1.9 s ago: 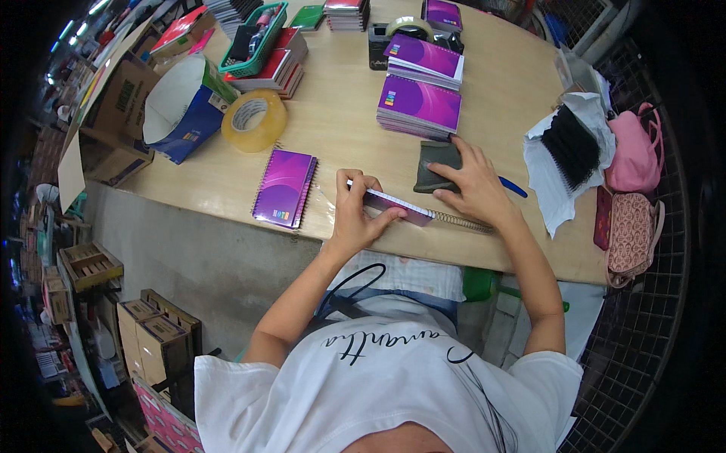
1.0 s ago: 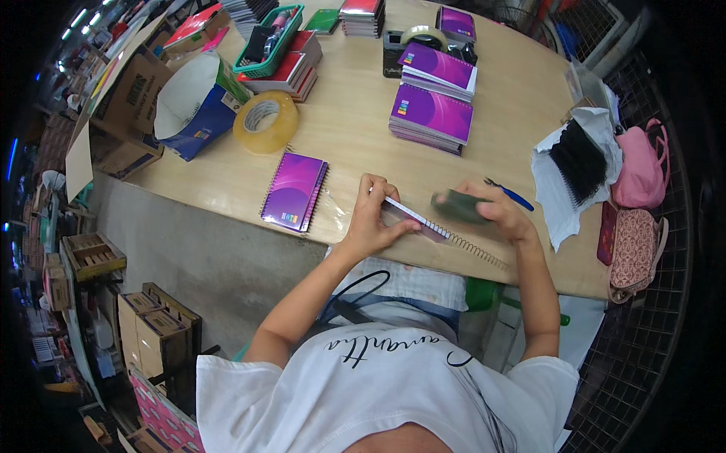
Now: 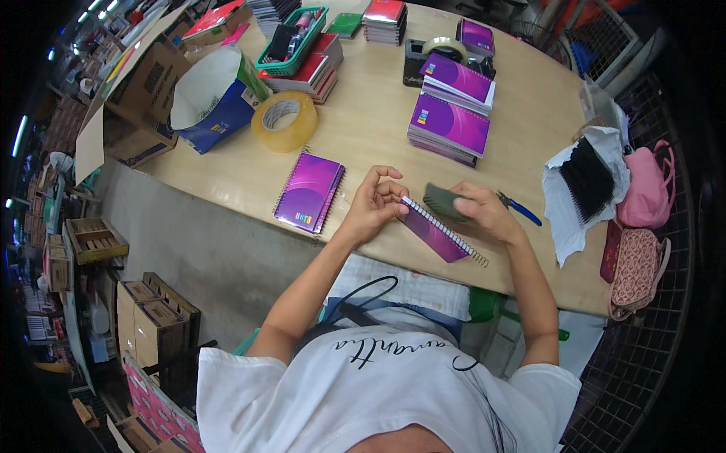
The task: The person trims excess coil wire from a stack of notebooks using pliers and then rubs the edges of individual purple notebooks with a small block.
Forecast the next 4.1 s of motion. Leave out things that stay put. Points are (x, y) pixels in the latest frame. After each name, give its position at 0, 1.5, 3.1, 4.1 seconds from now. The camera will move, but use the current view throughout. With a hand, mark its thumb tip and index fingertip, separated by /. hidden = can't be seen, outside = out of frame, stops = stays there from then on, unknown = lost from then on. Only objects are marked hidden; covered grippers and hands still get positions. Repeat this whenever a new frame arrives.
dark green rubbing block: (446, 202) (436, 180) stops
purple notebook: (433, 232) (324, 222) (316, 190) (316, 190)
purple notebook: (449, 123) (449, 123) (421, 185) (415, 223)
black spiral coil: (444, 230) (345, 201) (293, 182) (293, 182)
left hand: (408, 209)/(398, 175) (330, 154)/(338, 151) (381, 167)/(384, 129) (396, 218)/(394, 207)
right hand: (452, 206)/(442, 203) (505, 208)/(513, 190) (562, 209)/(570, 199) (569, 196)/(575, 178)

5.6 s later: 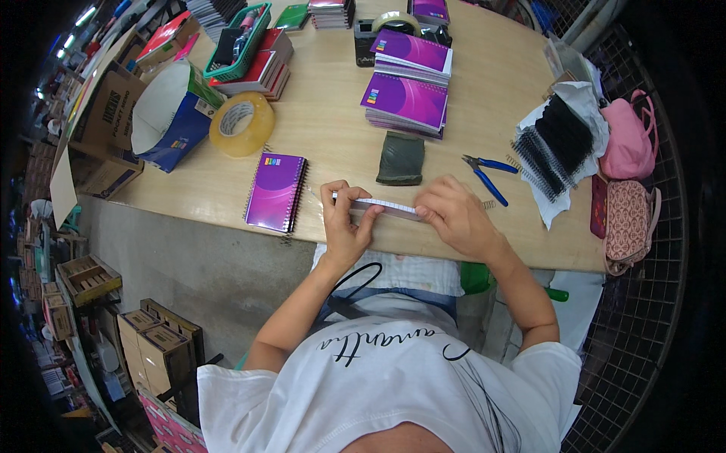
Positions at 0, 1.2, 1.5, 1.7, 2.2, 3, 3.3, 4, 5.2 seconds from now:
dark green rubbing block: (400, 159) (447, 191) (421, 198) (417, 187) (410, 184) (400, 179) stops
blue-handled pliers: (485, 172) (485, 172) (485, 172) (485, 172) (485, 172) (482, 151) (493, 146) (445, 161) (471, 180)
purple notebook: (380, 207) (407, 211) (409, 209) (414, 205) (411, 212) (408, 214) (410, 211) (406, 226) (273, 189)
black spiral coil: (465, 207) (445, 227) (432, 224) (430, 212) (421, 207) (421, 200) (421, 192) (423, 210) (252, 183)
left hand: (382, 207)/(364, 196) (411, 217)/(383, 184) (411, 217)/(386, 187) (408, 211)/(385, 177) (381, 194)/(362, 156) (384, 190)/(358, 139) (384, 188)/(354, 140) (388, 196)/(361, 144) (262, 186)/(239, 167)
right hand: (419, 214)/(416, 194) (452, 190)/(423, 187) (434, 204)/(419, 195) (422, 194)/(421, 183) (415, 185)/(399, 185) (482, 158)/(490, 138) (486, 155)/(495, 133) (434, 180)/(416, 166) (471, 188)/(482, 168)

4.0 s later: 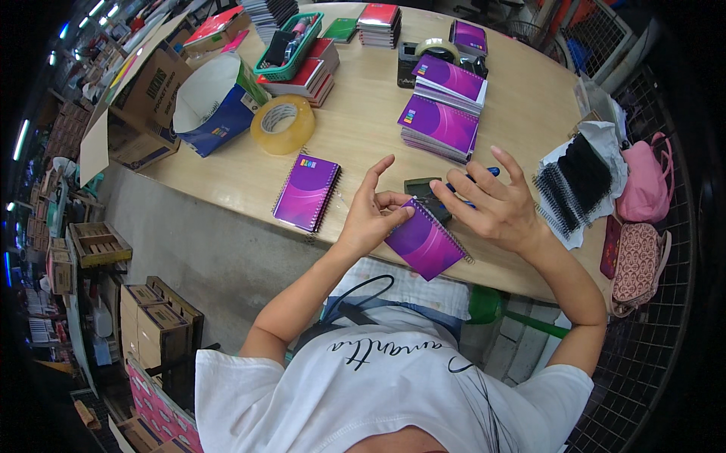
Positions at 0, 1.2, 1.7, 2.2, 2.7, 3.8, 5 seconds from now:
dark green rubbing block: (423, 191) (423, 191) (423, 191) (423, 191) (428, 198) (430, 176) (449, 231)
blue-handled pliers: (467, 183) (488, 205) (496, 199) stops
purple notebook: (424, 241) (308, 187) stops
purple notebook: (439, 122) (439, 122) (428, 114) (405, 219) (405, 243) (420, 223) (414, 227)
black spiral coil: (442, 229) (286, 181) stops
black spiral coil: hidden hidden hidden (554, 196) (488, 230) (469, 233) (463, 258)
left hand: (411, 212)/(392, 161) (295, 185)/(276, 164) (406, 103)/(389, 93) (384, 225)/(388, 210) (378, 238)/(380, 229) (405, 219)/(399, 213) (412, 230)/(392, 209)
right hand: (456, 201)/(441, 186) (489, 216)/(502, 197) (548, 193)/(554, 189) (547, 194)/(549, 183) (436, 227)/(438, 195) (456, 242)/(455, 223) (452, 247)/(447, 225)

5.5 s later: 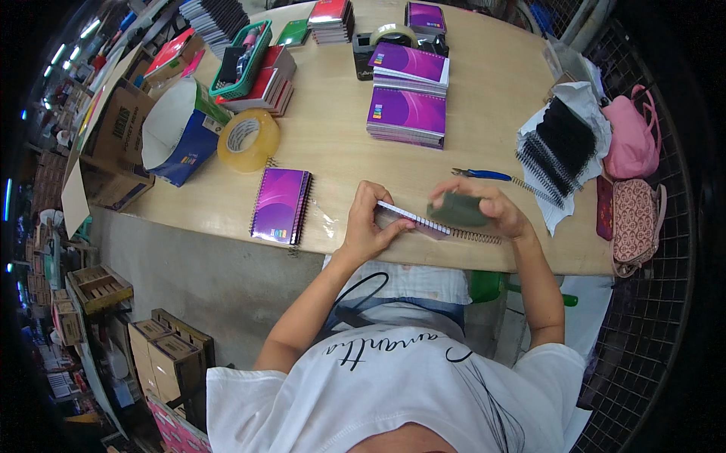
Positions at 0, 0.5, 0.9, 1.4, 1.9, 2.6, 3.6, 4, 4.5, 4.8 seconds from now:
dark green rubbing block: (458, 210) (427, 191) (407, 195) (422, 170) stops
blue-handled pliers: (478, 174) (478, 174) (478, 174) (476, 181) (431, 178) (487, 165) (478, 156) stops
purple notebook: (414, 221) (414, 216) (413, 222) (412, 215) (408, 230) (267, 225) (278, 205) stops
purple notebook: (407, 111) (407, 111) (407, 111) (407, 111) (407, 111) (407, 111) (409, 110) (375, 127) (388, 209) (396, 205)
black spiral coil: (455, 233) (430, 219) (421, 217) (421, 199) (422, 213) (277, 212) (258, 199) stops
black spiral coil: hidden hidden hidden hidden hidden hidden hidden (534, 185) (485, 204) (489, 197)
left hand: (413, 223)/(389, 200) (407, 220)/(384, 189) (381, 206)/(361, 173) (382, 203)/(351, 155) (389, 205)/(358, 155) (243, 187)/(249, 172) (380, 104)/(369, 103) (341, 142)/(338, 106) (383, 208)/(373, 195) (391, 201)/(381, 194)
right hand: (481, 207)/(445, 206) (430, 201)/(420, 189) (415, 196)/(403, 186) (482, 190)/(489, 164) (439, 192)/(429, 171) (485, 168)/(494, 156) (512, 173)/(515, 161) (536, 195)/(535, 184) (446, 199)/(441, 193) (448, 198)/(444, 191)

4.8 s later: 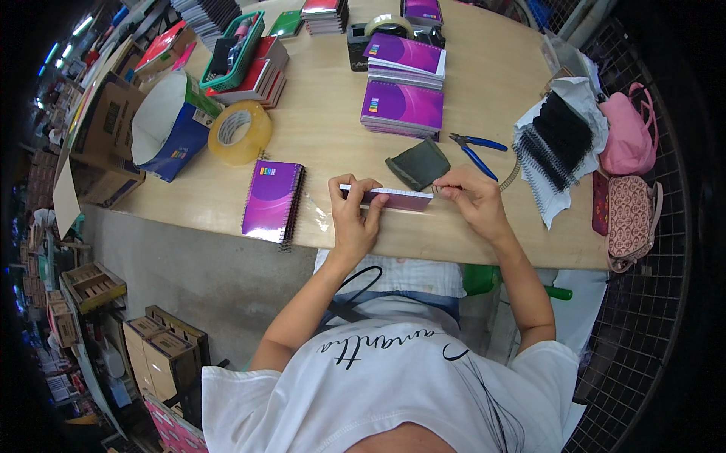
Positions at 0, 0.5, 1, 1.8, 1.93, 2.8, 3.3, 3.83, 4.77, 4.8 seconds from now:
dark green rubbing block: (417, 164) (417, 164) (417, 164) (417, 164) (417, 164) (433, 201) (431, 196) (419, 179) (405, 175) (405, 175)
purple notebook: (390, 198) (390, 197) (390, 196) (392, 195) (393, 195) (393, 203) (401, 206) (402, 212) stops
black spiral coil: (485, 191) (480, 190) (483, 190) (480, 193) (481, 194) (447, 224) (439, 221) (419, 208) (417, 207) (418, 202)
left hand: (385, 195)/(375, 187) (386, 193)/(375, 187) (388, 193)/(377, 187) (388, 192)/(378, 187) (390, 192)/(380, 187) (401, 207)/(370, 182) (408, 210)/(379, 182) (371, 192)/(355, 159) (373, 197)/(339, 141) (374, 196)/(339, 140)
right hand: (444, 192)/(439, 185) (446, 193)/(442, 185) (444, 188)/(442, 179) (436, 197)/(436, 182) (437, 198)/(437, 182) (449, 200)/(437, 195) (434, 198)/(421, 185) (419, 192)/(412, 182) (473, 165)/(480, 141) (474, 166)/(481, 143)

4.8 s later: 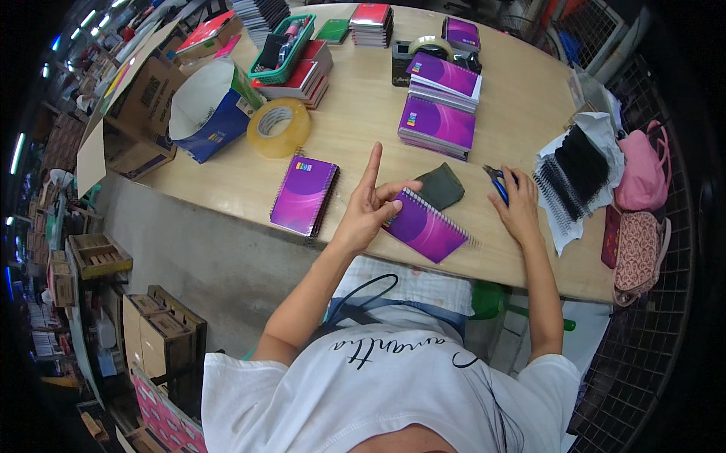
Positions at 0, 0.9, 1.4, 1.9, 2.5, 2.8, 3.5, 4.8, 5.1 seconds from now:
blue-handled pliers: (498, 181) (448, 206) (513, 210) (500, 204) (503, 183) stops
purple notebook: (427, 226) (421, 236) (302, 176) (304, 193) stops
purple notebook: (437, 120) (437, 120) (437, 120) (437, 120) (434, 124) (426, 121) (420, 223) stops
black spiral coil: (441, 216) (442, 228) (284, 153) (284, 185) stops
black spiral coil: hidden hidden hidden hidden (550, 185) (549, 186) (480, 223) (491, 232) (476, 244)
left hand: (402, 204)/(375, 148) (408, 208)/(382, 152) (271, 188)/(265, 162) (279, 218)/(268, 197) (413, 114)/(397, 114) (400, 110)/(386, 106) (415, 225)/(409, 208) (414, 221)/(404, 209) (421, 227)/(397, 203)
right hand: (495, 189)/(505, 167) (454, 209)/(449, 188) (509, 218)/(517, 199) (498, 210)/(509, 193) (547, 194)/(554, 189) (558, 185)/(563, 181) (474, 224)/(468, 211) (449, 223)/(452, 201) (440, 201)/(438, 177)

